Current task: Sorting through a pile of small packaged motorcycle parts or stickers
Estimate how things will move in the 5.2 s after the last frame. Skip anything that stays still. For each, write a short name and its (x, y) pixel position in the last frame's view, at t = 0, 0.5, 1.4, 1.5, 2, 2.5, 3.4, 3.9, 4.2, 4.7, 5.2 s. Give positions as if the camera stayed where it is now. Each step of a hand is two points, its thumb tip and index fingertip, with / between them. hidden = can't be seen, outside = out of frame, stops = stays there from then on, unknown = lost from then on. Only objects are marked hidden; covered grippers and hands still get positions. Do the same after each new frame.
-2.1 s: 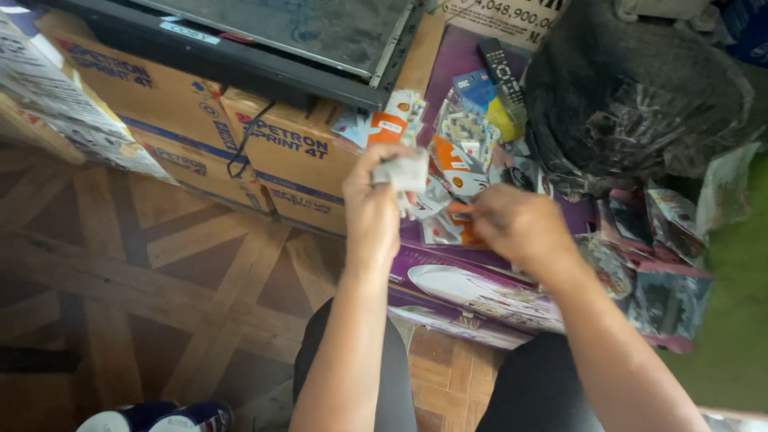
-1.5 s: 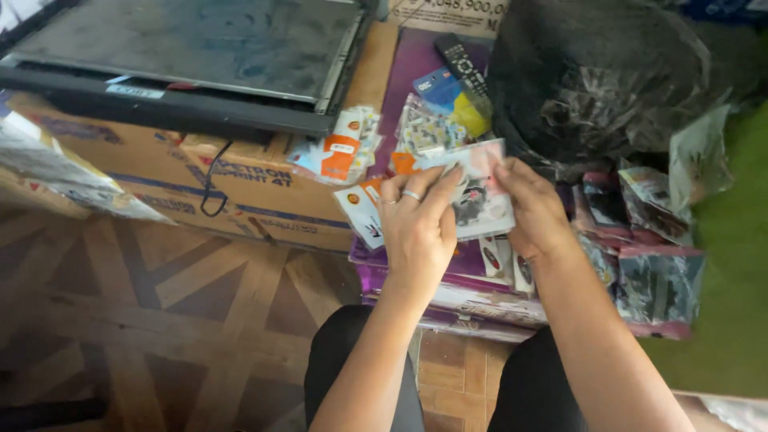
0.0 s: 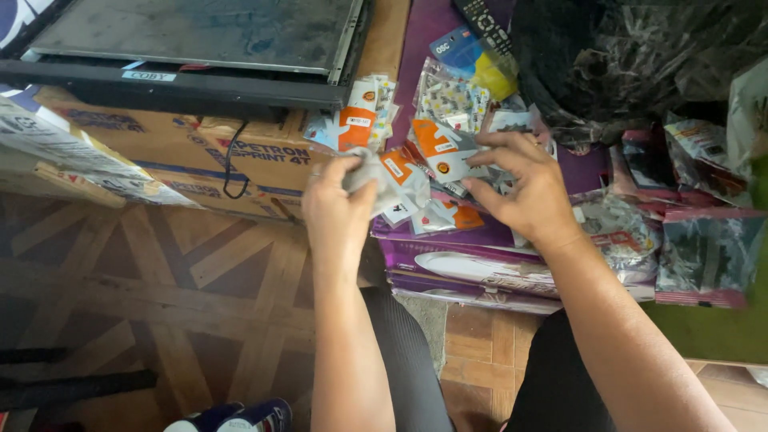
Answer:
white wiping cloth: (365, 175) (458, 219) (426, 168) (434, 166) (479, 166) (411, 160) (384, 159) (456, 172) (465, 198) (393, 158) (393, 161)
orange and white parts packet: (400, 186) (422, 190) (456, 197) (460, 195) (448, 154) (480, 126) (457, 132) stops
black and red sprocket packet: hidden hidden hidden hidden hidden hidden (457, 172) (494, 148) (494, 147) (517, 129) (514, 133)
left hand: (372, 186)/(362, 166) (458, 207)/(471, 211) (428, 175)/(437, 163) (434, 169)/(445, 159) (476, 173)/(494, 160) (412, 165)/(414, 141) (385, 154)/(373, 140) (456, 177)/(471, 168) (472, 192)/(484, 194) (392, 161)/(380, 139) (391, 149)/(378, 138)
right hand: (466, 183)/(467, 164) (465, 207)/(479, 123) (478, 191)/(466, 174) (481, 184)/(469, 172) (495, 171)/(485, 157) (518, 137)/(547, 104) (468, 176)/(471, 178) (538, 135)/(530, 141) (539, 138)/(527, 138) (555, 127)/(557, 105) (451, 237)/(443, 207)

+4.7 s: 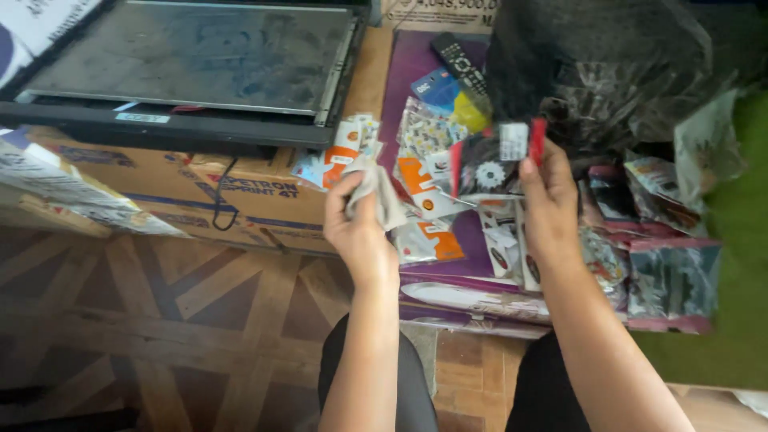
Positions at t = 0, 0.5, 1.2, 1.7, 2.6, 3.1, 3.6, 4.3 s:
white wiping cloth: (378, 192) (378, 195) (283, 218) (333, 205) (447, 254) (379, 191) hidden hidden
orange and white packet with price label: (336, 160) (336, 160) (336, 160) (340, 156) (448, 206) (447, 221) (461, 217) (447, 214)
left hand: (377, 194)/(365, 175) (376, 183)/(364, 173) (249, 210)/(257, 198) (324, 180)/(321, 183) (464, 237)/(457, 239) (388, 179)/(366, 162) (431, 224)/(459, 196) (346, 174)/(347, 170)
right hand: (528, 161)/(529, 140) (435, 266)/(427, 237) (433, 266)/(429, 241) (430, 263)/(427, 238) (477, 190)/(466, 170) (478, 196)/(473, 182) (476, 191)/(471, 169) (460, 201)/(457, 188)

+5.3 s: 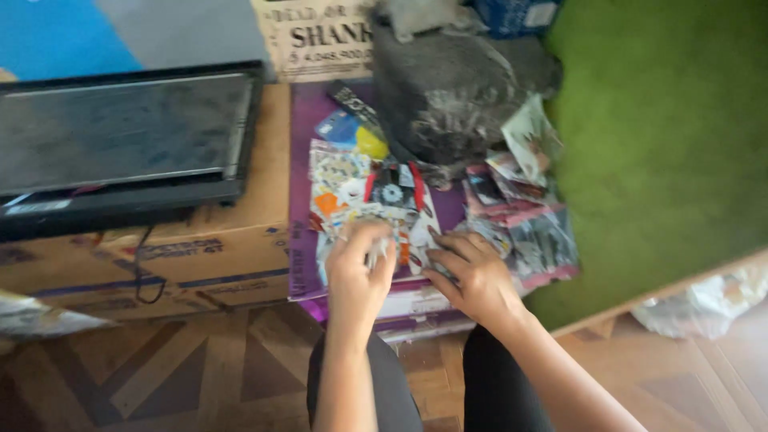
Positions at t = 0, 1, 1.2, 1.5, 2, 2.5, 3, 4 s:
white wiping cloth: (377, 248) (377, 232) (429, 240) (466, 266) (466, 252) hidden hidden hidden
yellow and blue patterned packet: (360, 226) (349, 240) stops
clear sprocket packet with red print: (490, 236) (490, 236) (490, 236) (475, 250) (488, 245) (396, 218) stops
pink-edged clear parts packet: (542, 244) (542, 244) (542, 244) (542, 244) (542, 244) (534, 253) (500, 244) (472, 254)
left hand: (395, 243)/(396, 232) (373, 238)/(373, 217) (420, 245)/(436, 233) (478, 318)/(481, 255) (478, 271)/(489, 248) (394, 215)/(407, 196) (503, 254)/(506, 219) (481, 263)/(500, 252)
right hand: (426, 270)/(427, 254) (434, 253)/(432, 240) (475, 301)/(499, 271) (472, 287)/(483, 269) (526, 283)/(521, 289) (528, 263)/(535, 284) (491, 263)/(491, 267) (524, 257)/(506, 270)

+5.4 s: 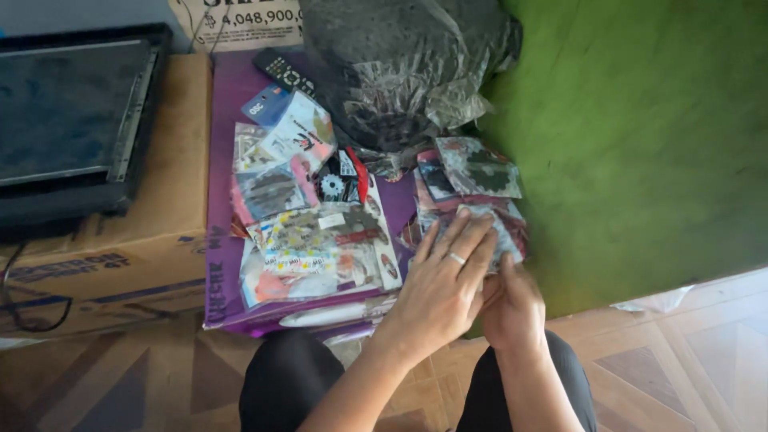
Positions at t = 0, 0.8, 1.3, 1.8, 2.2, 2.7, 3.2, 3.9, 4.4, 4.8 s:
white wiping cloth: hidden (432, 274) (333, 223) (379, 222) (386, 231) (460, 257) (391, 239) (364, 260) (334, 230) (359, 235)
red and white GRS packet: (490, 238) (485, 266) (354, 199) (310, 213) stops
red and white GRS packet: hidden hidden hidden hidden hidden (428, 214) (420, 252) (391, 219) (317, 184) (317, 184)
black and red sprocket packet: (480, 168) (480, 168) (480, 168) (480, 168) (476, 160) (457, 167) stops
left hand: (480, 281)/(497, 229) (462, 279)/(448, 269) (341, 210)/(337, 197) (377, 244)/(381, 196) (375, 240)/(388, 213) (461, 261)/(465, 250) (385, 231)/(401, 221) (386, 246)/(387, 239) (333, 251)/(329, 208) (354, 235)/(338, 201)
right hand: (520, 257)/(498, 274) (502, 291)/(494, 274) (504, 264)/(505, 253) (484, 234)/(491, 225) (505, 194)/(511, 175) (496, 230)/(472, 230) (477, 242)/(452, 235) (464, 234)/(469, 216) (465, 217)/(471, 193) (490, 227)/(491, 197)

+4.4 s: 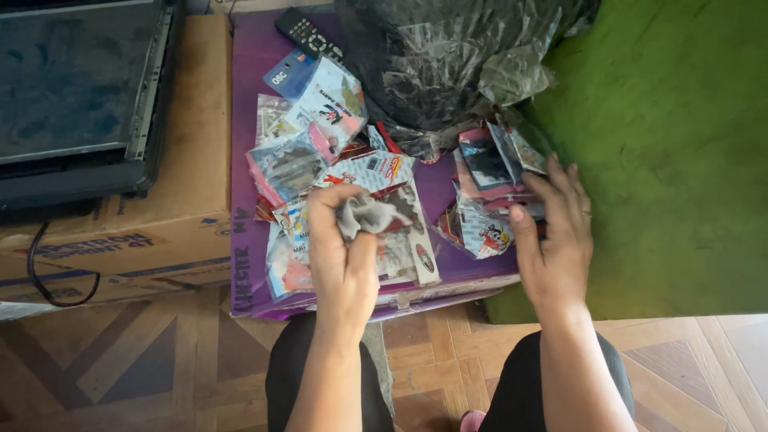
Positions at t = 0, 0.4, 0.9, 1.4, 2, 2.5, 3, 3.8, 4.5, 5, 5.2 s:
white wiping cloth: (368, 217) (399, 226) (422, 245) (518, 264) (391, 211) (402, 224) (281, 214) (377, 237) (482, 255) (387, 232) (412, 243)
red and white GRS packet: hidden hidden (511, 211) (492, 201) (447, 224) (468, 220) (352, 190) (345, 199) stops
black and red sprocket packet: (520, 148) (520, 148) (520, 148) (520, 148) (520, 148) (520, 148) (520, 148) (547, 183) (470, 217) (447, 258) (450, 259)
left hand: (366, 240)/(364, 193) (392, 225)/(376, 188) (435, 251)/(416, 219) (496, 257)/(513, 235) (434, 239)/(432, 219) (442, 240)/(437, 216) (323, 197)/(308, 179) (369, 246)/(373, 221) (482, 267)/(498, 254) (400, 239)/(397, 211) (429, 251)/(425, 248)
right hand: (514, 207)/(523, 179) (542, 219)/(545, 185) (536, 263)/(562, 235) (529, 255)/(546, 214) (463, 269)/(478, 216) (487, 246)/(518, 216) (482, 224)/(498, 185) (571, 216)/(579, 211) (531, 249)/(539, 250) (502, 265)/(511, 255) (509, 263)/(521, 251)

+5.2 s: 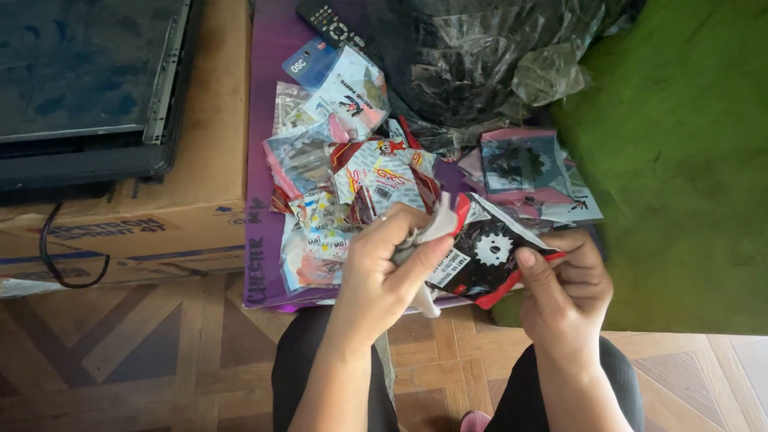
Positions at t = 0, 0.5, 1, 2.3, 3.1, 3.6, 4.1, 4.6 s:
white wiping cloth: (432, 234) (284, 191) (355, 200) (441, 226) (437, 228) (362, 230) (382, 214) (409, 219)
black and red sprocket packet: (486, 250) (334, 170) stops
black and red sprocket packet: (523, 164) (523, 164) (523, 164) (569, 215) (480, 267) (412, 181) (391, 166) (391, 166)
left hand: (450, 243)/(445, 240) (297, 209)/(263, 166) (346, 220)/(346, 185) (436, 237)/(444, 207) (449, 239)/(455, 206) (379, 222)/(359, 207) (394, 227)/(383, 189) (417, 237)/(408, 195)
right hand: (527, 259)/(541, 248) (544, 222)/(544, 209) (531, 226)/(534, 212) (597, 234)/(589, 242) (517, 268)/(513, 248) (518, 225)/(527, 221) (512, 221)/(525, 209) (487, 229)/(505, 192)

